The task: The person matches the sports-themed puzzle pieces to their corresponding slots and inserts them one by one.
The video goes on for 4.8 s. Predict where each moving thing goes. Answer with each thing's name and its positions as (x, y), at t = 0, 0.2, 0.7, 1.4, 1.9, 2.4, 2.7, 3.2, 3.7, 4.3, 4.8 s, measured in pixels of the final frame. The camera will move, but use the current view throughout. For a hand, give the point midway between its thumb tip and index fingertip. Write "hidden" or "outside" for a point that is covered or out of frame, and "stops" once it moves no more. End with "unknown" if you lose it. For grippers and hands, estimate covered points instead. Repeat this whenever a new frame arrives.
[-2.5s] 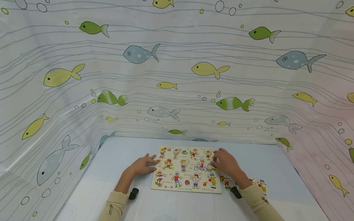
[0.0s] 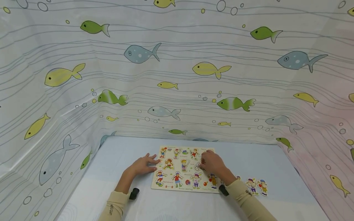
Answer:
right hand: (198, 168) (199, 168) (202, 168) (210, 171) (214, 175) (218, 179) (218, 181) (221, 183) (222, 183) (223, 181) (219, 179)

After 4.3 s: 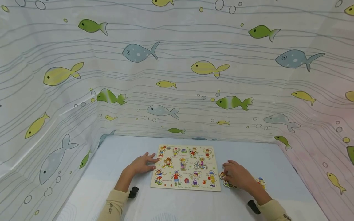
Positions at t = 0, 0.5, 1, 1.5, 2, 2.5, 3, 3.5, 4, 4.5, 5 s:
skateboarder puzzle piece: (226, 179) (222, 178) (216, 177) (210, 177) (203, 176) (195, 176) (189, 176) (181, 176) (175, 177) (168, 177) (161, 177)
right hand: (222, 180) (218, 178) (211, 176) (205, 175) (198, 175) (190, 174) (184, 174) (176, 175) (170, 174) (163, 176) (158, 176)

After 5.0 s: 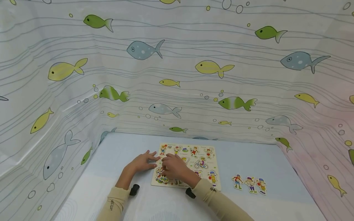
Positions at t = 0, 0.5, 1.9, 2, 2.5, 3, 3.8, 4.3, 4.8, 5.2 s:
right hand: (159, 174) (156, 175) (157, 174) (158, 173) (164, 171) (173, 171) (183, 170) (189, 171) (196, 172) (201, 171)

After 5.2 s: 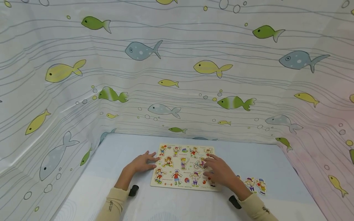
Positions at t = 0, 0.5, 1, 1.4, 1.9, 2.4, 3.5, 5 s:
roller skater puzzle piece: (238, 179) (238, 179) (238, 179) (238, 179) (238, 179) (238, 179) (237, 181) (218, 176)
right hand: (200, 172) (206, 174) (213, 175) (217, 176) (224, 178) (228, 181) (234, 184) (214, 177)

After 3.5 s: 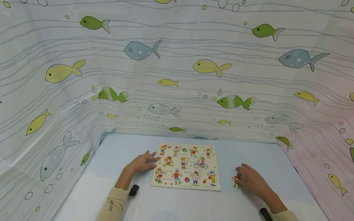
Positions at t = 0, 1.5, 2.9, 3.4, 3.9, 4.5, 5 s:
roller skater puzzle piece: (237, 180) (218, 176) (194, 175) (187, 175) (181, 175) (177, 176) (177, 177)
right hand: (234, 184) (214, 176) (190, 174) (183, 174) (177, 175) (173, 178) (173, 179)

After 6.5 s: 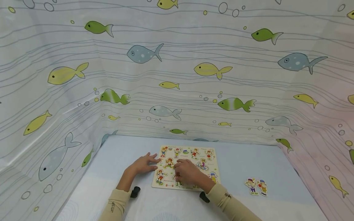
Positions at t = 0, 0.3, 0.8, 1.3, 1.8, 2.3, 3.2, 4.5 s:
right hand: (172, 181) (173, 181) (178, 177) (187, 175) (193, 174) (199, 172) (212, 172) (231, 174)

